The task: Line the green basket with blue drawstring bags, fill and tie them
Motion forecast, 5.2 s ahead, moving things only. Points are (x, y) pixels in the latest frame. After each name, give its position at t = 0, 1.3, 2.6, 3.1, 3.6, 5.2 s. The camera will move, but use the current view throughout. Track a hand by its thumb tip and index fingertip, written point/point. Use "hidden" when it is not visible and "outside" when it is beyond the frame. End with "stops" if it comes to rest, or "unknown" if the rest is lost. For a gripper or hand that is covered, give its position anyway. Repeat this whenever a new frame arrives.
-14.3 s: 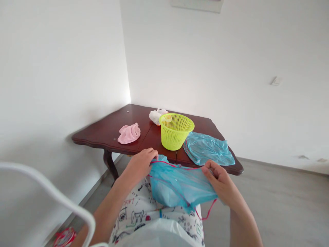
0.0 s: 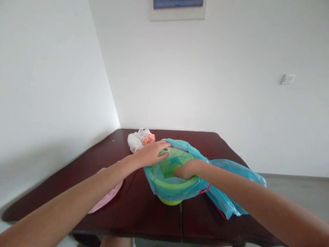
left hand: (168, 154)/(173, 150) (164, 137)/(167, 139) (168, 190)/(168, 177) (115, 191)/(118, 176) (129, 167)/(124, 160) unknown

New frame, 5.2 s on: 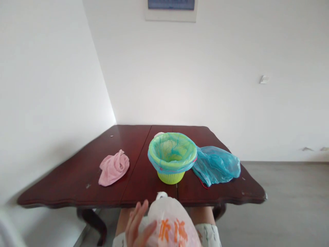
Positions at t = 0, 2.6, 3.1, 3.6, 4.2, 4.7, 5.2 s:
blue drawstring bag: (172, 152) (172, 152) (172, 152) (172, 152) (169, 159) (166, 160) (169, 156)
white and orange plastic bag: hidden outside (176, 147) (165, 174) (165, 174) (165, 174) hidden

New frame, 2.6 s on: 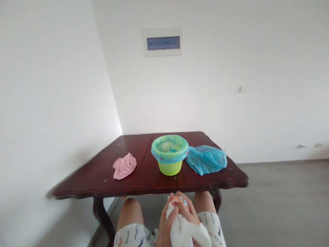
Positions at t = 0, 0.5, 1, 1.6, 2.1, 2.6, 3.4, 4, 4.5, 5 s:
blue drawstring bag: (170, 149) (170, 149) (170, 149) (167, 153) (165, 152) (167, 150) (166, 141) (165, 158) (166, 160) (168, 162)
white and orange plastic bag: (184, 226) (170, 138) (163, 154) (163, 154) (163, 154) hidden hidden hidden hidden hidden
left hand: (181, 221)/(178, 199) (167, 147)/(169, 132) (162, 159)/(167, 156) (156, 169)/(158, 168) (160, 162)/(161, 163) (148, 146)/(151, 151) (145, 132)/(149, 130) (144, 165)/(140, 163) (135, 154)/(133, 154) (152, 175)/(152, 173)
right hand: (179, 203)/(177, 196) (186, 200)/(177, 201) unknown

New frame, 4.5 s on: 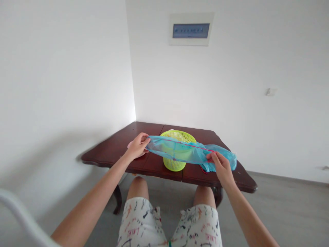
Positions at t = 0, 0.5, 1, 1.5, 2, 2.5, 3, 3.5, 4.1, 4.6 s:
blue drawstring bag: (177, 150) (179, 153) (181, 154) (181, 153) (181, 154) (180, 153) (180, 154) (180, 149) (180, 140) (179, 138)
left hand: (152, 139)/(149, 139) (163, 161)/(163, 159) (163, 157)/(163, 157) (166, 162)/(168, 160) (159, 153)/(155, 157) (162, 164)/(164, 163) (158, 157)/(153, 163) (148, 136)/(145, 143) (159, 121)/(157, 113) (185, 113)/(185, 100)
right hand: (212, 153)/(207, 158) (213, 165)/(208, 171) (220, 172)/(214, 177) (222, 171)/(215, 176) (222, 172)/(216, 176) (223, 172)/(217, 176) (222, 173)/(217, 177) (230, 157)/(224, 157) (214, 143)/(210, 143) (194, 125)/(190, 113)

